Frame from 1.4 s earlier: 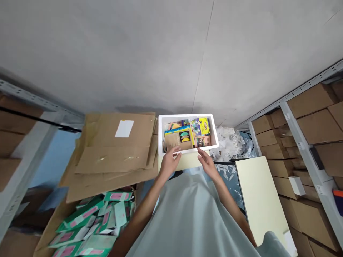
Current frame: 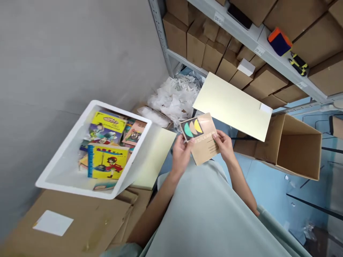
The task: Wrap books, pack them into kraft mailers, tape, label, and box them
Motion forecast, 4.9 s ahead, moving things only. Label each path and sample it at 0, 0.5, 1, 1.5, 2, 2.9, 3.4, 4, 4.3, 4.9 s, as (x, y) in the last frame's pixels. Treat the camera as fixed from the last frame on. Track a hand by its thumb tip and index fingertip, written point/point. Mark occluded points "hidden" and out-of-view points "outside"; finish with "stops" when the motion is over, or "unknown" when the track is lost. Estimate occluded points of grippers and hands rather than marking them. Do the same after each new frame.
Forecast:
tan book with colored semicircles: (200, 138) (254, 130) (262, 112) (263, 92) (283, 86) (285, 99) (272, 94) (272, 85) (257, 80) (256, 68)
left hand: (195, 138)/(191, 134) (255, 136)/(246, 130) (260, 110)/(253, 111) (262, 88)/(255, 91) (283, 96)/(278, 93) (287, 96)/(274, 100) (277, 91)/(265, 95) (265, 82)/(256, 82) (255, 76)/(246, 82) (248, 73)/(243, 69)
right hand: (212, 134)/(209, 132) (265, 130)/(259, 129) (273, 115)/(265, 115) (274, 96)/(266, 97) (282, 89)/(275, 89) (294, 100)/(282, 99) (280, 96)/(272, 97) (283, 85)/(271, 87) (268, 78)/(260, 82) (262, 66)/(252, 74)

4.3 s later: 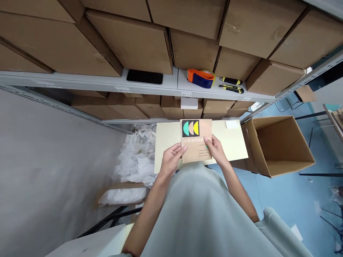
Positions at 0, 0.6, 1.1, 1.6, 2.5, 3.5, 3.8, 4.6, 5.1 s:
tan book with colored semicircles: (196, 141) (186, 137) (189, 135) (203, 135) (206, 133) (209, 135) (200, 137) (170, 135) (160, 139)
left hand: (189, 147)/(189, 143) (178, 149)/(175, 136) (183, 143)/(185, 139) (197, 135)/(192, 129) (192, 139)/(188, 137) (220, 148)/(219, 141) (211, 148)/(209, 140) (165, 149)/(163, 140) (146, 160)/(148, 155)
right hand: (206, 137)/(203, 135) (187, 141)/(186, 140) (200, 139)/(203, 131) (211, 135)/(205, 135) (220, 137)/(218, 123) (219, 129)/(203, 136) unknown

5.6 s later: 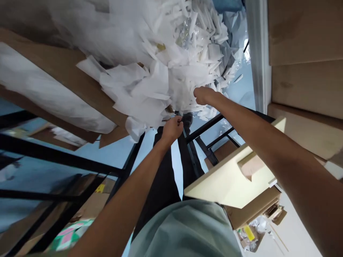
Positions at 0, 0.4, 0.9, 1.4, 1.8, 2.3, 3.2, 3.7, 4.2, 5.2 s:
translucent white wrapping sheet: hidden hidden hidden hidden hidden hidden (178, 59) (176, 71) (174, 86) (267, 189)
small white wrapping sheet: hidden hidden (178, 90) (181, 95) (185, 88) (187, 101) (188, 103) hidden hidden hidden
left hand: (181, 122)/(183, 118) (183, 109)/(183, 105) (185, 109)/(185, 106) (181, 101)/(181, 101) (179, 104)/(175, 100) (187, 113)/(186, 107) (185, 110)/(185, 104) (186, 96)/(186, 92) (183, 85)/(182, 87) (273, 193)/(265, 179)
right hand: (198, 103)/(196, 99) (188, 100)/(186, 97) (184, 93)/(182, 93) (186, 92)/(186, 89) (193, 99)/(191, 94) (182, 100)/(188, 101) (196, 74)/(194, 76) unknown

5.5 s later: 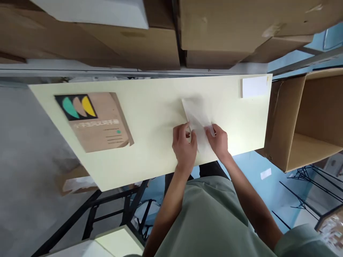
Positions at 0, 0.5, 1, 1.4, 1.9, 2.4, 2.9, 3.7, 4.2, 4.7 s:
tan book with colored semicircles: (96, 121) (96, 121) (96, 121) (96, 121) (96, 121) (96, 121) (96, 121) (96, 121) (89, 129) (208, 127)
translucent white wrapping sheet: (198, 125) (202, 121) (186, 134) (192, 123) (191, 115) (198, 119) (195, 123) stops
left hand: (196, 130)/(192, 125) (206, 125)/(204, 126) (167, 138)/(168, 141) (179, 144)/(181, 143) (175, 121)/(157, 111) (174, 122)/(165, 111) (200, 126)/(193, 112) (82, 142)/(73, 131) (63, 140)/(69, 151) (197, 136)/(197, 136)
right hand: (206, 128)/(209, 134) (212, 132)/(209, 134) (210, 129)/(211, 134) (215, 118)/(214, 121) (198, 91)/(195, 89) (226, 124)/(225, 113) (201, 123)/(202, 106) (131, 136)/(125, 119) (124, 133)/(126, 121) (223, 131)/(222, 123)

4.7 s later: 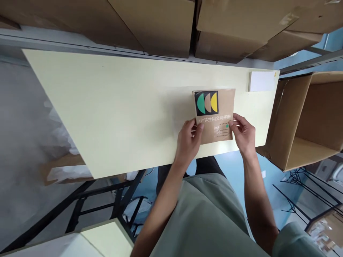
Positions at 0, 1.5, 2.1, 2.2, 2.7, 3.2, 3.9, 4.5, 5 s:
tan book with colored semicircles: (214, 116) (219, 109) (214, 110) (216, 109) (191, 119) (73, 115) (80, 105) stops
translucent white wrapping sheet: (185, 109) (218, 97) (212, 109) (214, 109) (187, 118) (63, 115) (52, 111) stops
left hand: (203, 122)/(203, 124) (221, 114)/(219, 111) (205, 111)/(201, 103) (203, 111)/(198, 106) (183, 119)/(181, 117) (69, 115)/(61, 118) outside outside outside
right hand: (229, 120)/(228, 113) (231, 111)/(228, 111) (223, 115)/(226, 111) (225, 115)/(227, 111) (207, 123)/(211, 119) (96, 120)/(108, 116) (34, 176)/(54, 164) outside outside

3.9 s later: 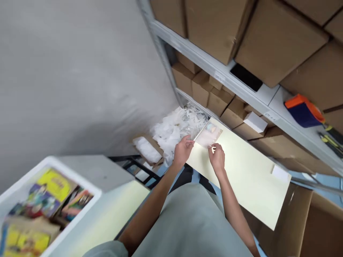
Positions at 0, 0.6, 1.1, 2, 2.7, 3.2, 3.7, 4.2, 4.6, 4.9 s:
kraft cardboard box with white label: hidden outside outside outside outside outside (243, 192) (247, 173) (243, 179) (250, 174)
left hand: (192, 144)/(192, 137) outside outside outside unknown
right hand: (209, 147)/(210, 147) outside outside outside unknown

